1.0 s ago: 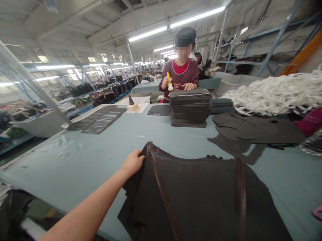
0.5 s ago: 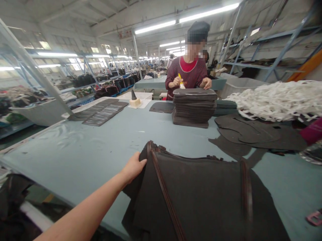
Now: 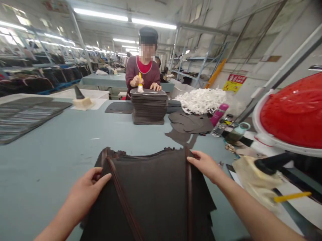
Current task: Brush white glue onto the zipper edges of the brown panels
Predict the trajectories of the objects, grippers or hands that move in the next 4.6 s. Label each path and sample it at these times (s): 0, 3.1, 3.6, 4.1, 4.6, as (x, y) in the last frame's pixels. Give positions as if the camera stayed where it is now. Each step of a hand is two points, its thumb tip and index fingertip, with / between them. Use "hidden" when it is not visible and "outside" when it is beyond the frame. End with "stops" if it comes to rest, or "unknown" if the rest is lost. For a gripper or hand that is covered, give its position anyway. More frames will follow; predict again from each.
stack of dark brown zippered panels: (150, 199) (136, 200) (135, 198) (138, 209) (148, 207)
right hand: (187, 156)/(187, 151) (191, 185)/(187, 180) (185, 182)/(191, 174) (184, 181)/(190, 176) (186, 169)/(185, 171)

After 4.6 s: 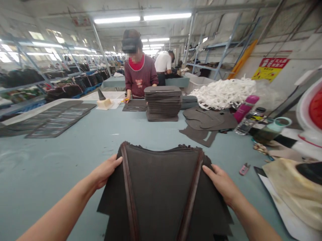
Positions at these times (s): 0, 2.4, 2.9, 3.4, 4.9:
stack of dark brown zippered panels: (162, 197) (169, 187) stops
yellow-handled glue brush: hidden outside (288, 190) (143, 128) (111, 130)
right hand: (202, 166)/(200, 168) outside unknown

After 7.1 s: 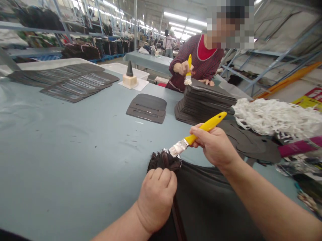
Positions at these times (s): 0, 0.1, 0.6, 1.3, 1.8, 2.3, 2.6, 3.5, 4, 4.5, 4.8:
stack of dark brown zippered panels: (209, 209) (209, 213) (212, 218) (207, 207) (205, 203) (210, 217) (211, 218) (207, 208) (215, 218) (212, 211) (206, 209)
yellow-handled glue brush: (197, 135) (197, 140) (196, 152) (181, 137) (190, 132) (203, 147) (207, 155) (193, 129) (206, 148) (204, 134) (184, 144)
left hand: (172, 181)/(175, 178) (176, 184)/(177, 179) (175, 186)/(178, 182) (163, 177)/(170, 172) (165, 170)/(163, 163) (179, 186)/(183, 179) (179, 186)/(182, 178) (166, 181)/(179, 174) (182, 193)/(187, 187) (178, 178)/(184, 181) (173, 168)/(170, 169)
right hand: (190, 129)/(191, 133) (188, 136)/(190, 141) (187, 151)/(189, 158) (176, 136)/(177, 139) (183, 129)/(184, 132) (193, 142)/(196, 147) (197, 153)/(199, 158) (188, 126)/(189, 128) (196, 144)/(200, 148) (198, 130)/(199, 133) (179, 142)/(180, 145)

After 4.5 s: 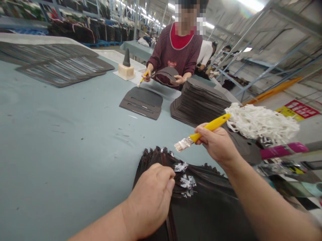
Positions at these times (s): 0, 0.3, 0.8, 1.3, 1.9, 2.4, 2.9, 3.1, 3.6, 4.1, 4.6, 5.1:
stack of dark brown zippered panels: (199, 209) (193, 205) (195, 208) (199, 216) (200, 211) (198, 206) (201, 208) (201, 211) (201, 216) (195, 210) stops
yellow-handled glue brush: (201, 133) (179, 142) (195, 132) (202, 150) (198, 138) (187, 148) (195, 142) (200, 154) (223, 155) (195, 141) (189, 139) (211, 168)
left hand: (171, 178)/(177, 182) (165, 166)/(163, 168) (166, 168)/(166, 168) (172, 190)/(179, 190) (174, 175)/(172, 188) (169, 173)/(172, 182) (170, 177)/(173, 173) (173, 180)/(177, 187) (178, 197)/(185, 203) (168, 179)/(174, 185) (167, 177)/(171, 183) (167, 179)/(170, 187)
right hand: (197, 128)/(197, 132) (175, 140)/(176, 143) (191, 128)/(191, 131) (191, 145)/(196, 152) (193, 133)/(193, 137) (183, 148)/(183, 150) (193, 141)/(192, 142) (201, 155)/(199, 157) (228, 163)/(225, 166) (196, 144)/(194, 143) (184, 139)/(184, 140) (204, 174)/(203, 177)

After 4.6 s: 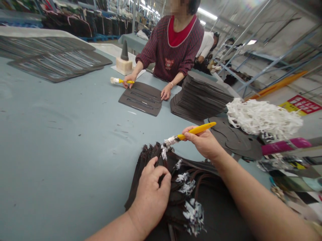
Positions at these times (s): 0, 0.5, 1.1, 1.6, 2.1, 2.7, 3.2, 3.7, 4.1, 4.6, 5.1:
stack of dark brown zippered panels: (196, 204) (197, 207) (199, 209) (197, 202) (195, 200) (198, 200) (198, 204) (192, 200) (190, 199) (195, 199) (192, 198)
yellow-handled glue brush: (189, 134) (213, 164) (257, 188) (206, 134) (188, 140) (207, 141) (249, 151) (225, 137) (179, 134) (193, 128) (209, 142)
left hand: (166, 174)/(170, 179) (166, 175)/(169, 184) (169, 178)/(170, 187) (172, 165)/(172, 171) (172, 166)/(171, 160) (171, 170)/(177, 179) (175, 182)/(182, 189) (168, 173)/(175, 175) (166, 173)/(171, 173) (164, 169)/(169, 167) (172, 169)/(177, 175)
right hand: (184, 134)/(184, 135) (205, 171)/(204, 173) (247, 196)/(241, 201) (209, 135)/(206, 134) (188, 138)/(187, 138) (207, 136)/(208, 141) (247, 149)/(246, 156) (221, 132)/(221, 138) (176, 132)/(176, 133) (190, 124)/(191, 127) (204, 143)/(208, 146)

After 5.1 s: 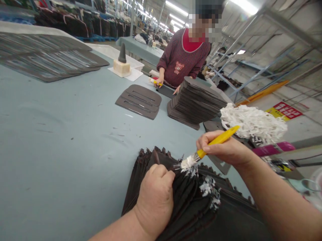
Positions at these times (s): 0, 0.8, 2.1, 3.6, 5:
stack of dark brown zippered panels: (191, 206) (185, 200) (185, 205) (185, 197) (188, 195)
yellow-handled glue brush: (207, 149) (173, 139) (193, 140) (181, 147) (204, 143)
left hand: (170, 176)/(175, 182) (156, 171)/(156, 163) (160, 175)/(169, 176) (179, 169)/(177, 166) (181, 166)/(183, 166)
right hand: (203, 149)/(206, 152) (169, 139)/(171, 138) (185, 135)/(190, 137) (177, 141)/(180, 145) (202, 131)/(203, 141)

